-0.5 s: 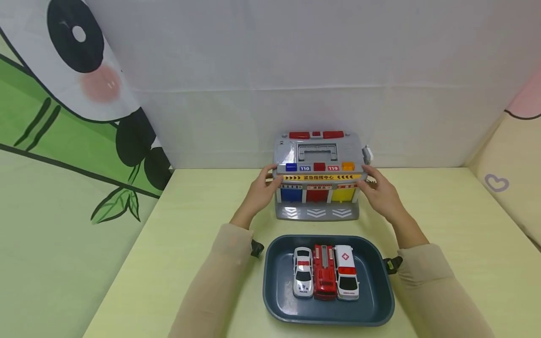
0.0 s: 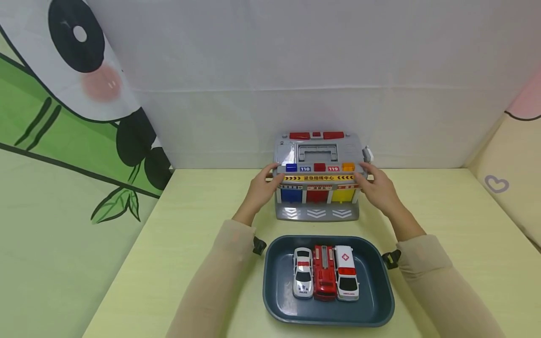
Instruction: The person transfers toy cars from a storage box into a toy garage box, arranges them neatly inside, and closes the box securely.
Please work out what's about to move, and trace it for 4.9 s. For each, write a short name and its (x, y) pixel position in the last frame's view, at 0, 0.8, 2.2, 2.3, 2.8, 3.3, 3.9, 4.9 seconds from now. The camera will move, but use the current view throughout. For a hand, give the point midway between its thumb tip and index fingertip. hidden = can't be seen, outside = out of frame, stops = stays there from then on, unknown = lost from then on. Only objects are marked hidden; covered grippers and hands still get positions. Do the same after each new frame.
right hand: (349, 167) (347, 165) (351, 172) (350, 171) (356, 179) (362, 201) (357, 219) (344, 255)

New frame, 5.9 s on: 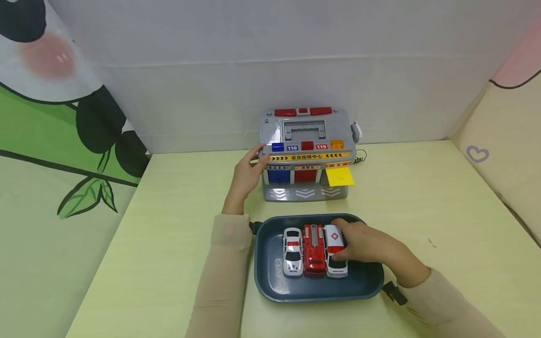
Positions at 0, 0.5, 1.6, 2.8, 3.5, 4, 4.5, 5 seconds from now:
white toy ambulance: (335, 251) (336, 249) (349, 237) (358, 213) (361, 204) (360, 197) (351, 198) (343, 199)
right hand: (323, 241) (326, 242) (339, 225) (348, 202) (353, 193) (353, 185) (344, 186) (338, 187)

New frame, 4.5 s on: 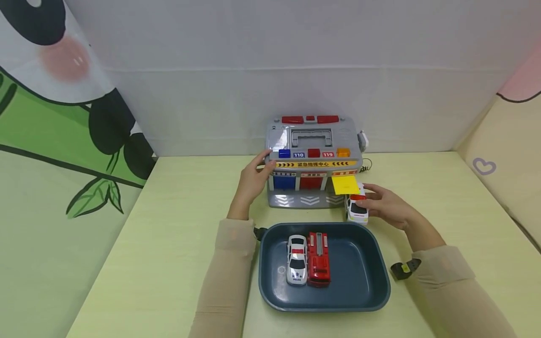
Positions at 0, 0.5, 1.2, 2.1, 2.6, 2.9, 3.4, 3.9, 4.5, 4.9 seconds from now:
white toy ambulance: (357, 206) (348, 207) (343, 206) (342, 205) (342, 200) (341, 199) (338, 198) (336, 195) hidden hidden
right hand: (350, 194) (343, 195) (337, 193) (336, 193) (342, 194) (342, 194) (339, 196) (337, 197) (338, 195) (347, 177)

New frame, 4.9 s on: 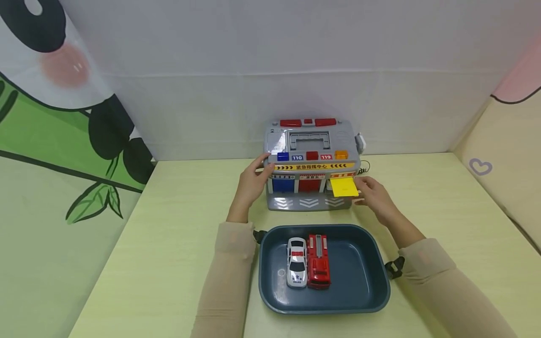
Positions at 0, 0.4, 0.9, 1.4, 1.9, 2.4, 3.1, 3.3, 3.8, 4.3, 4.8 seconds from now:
yellow toy garage door: (344, 187) (342, 190) (340, 191) (336, 188) stops
right hand: (345, 179) (344, 177) (342, 171) (335, 167) (334, 171) (332, 170) (328, 169) (323, 168) (316, 161) stops

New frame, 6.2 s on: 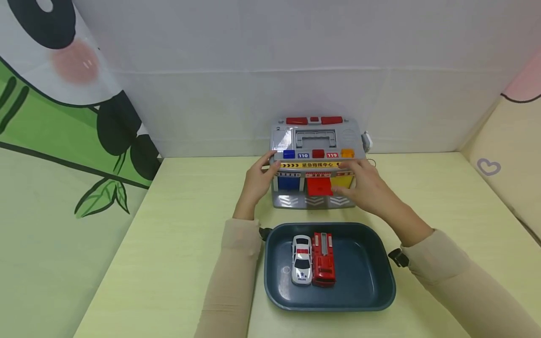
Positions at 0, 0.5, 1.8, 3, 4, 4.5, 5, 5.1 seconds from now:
red toy fire truck: (323, 259) (323, 259) (323, 259) (323, 259) (328, 259) (333, 255) (341, 245) (344, 242)
right hand: (328, 179) (327, 198) (320, 240) (315, 247) (315, 246) (320, 239) (329, 227) (332, 224)

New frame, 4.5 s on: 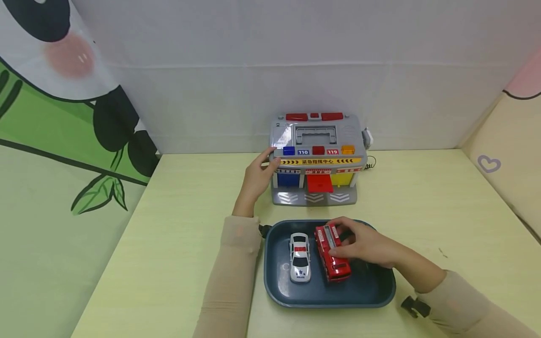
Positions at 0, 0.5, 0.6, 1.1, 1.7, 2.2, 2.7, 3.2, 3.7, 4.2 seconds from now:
red toy fire truck: (333, 253) (342, 243) (344, 240) (350, 227) (349, 212) (347, 206) (341, 201) (337, 201) (331, 203) (329, 204)
right hand: (320, 237) (329, 224) (332, 222) (341, 209) (341, 195) (339, 190) (333, 186) (329, 186) (324, 192) (320, 194)

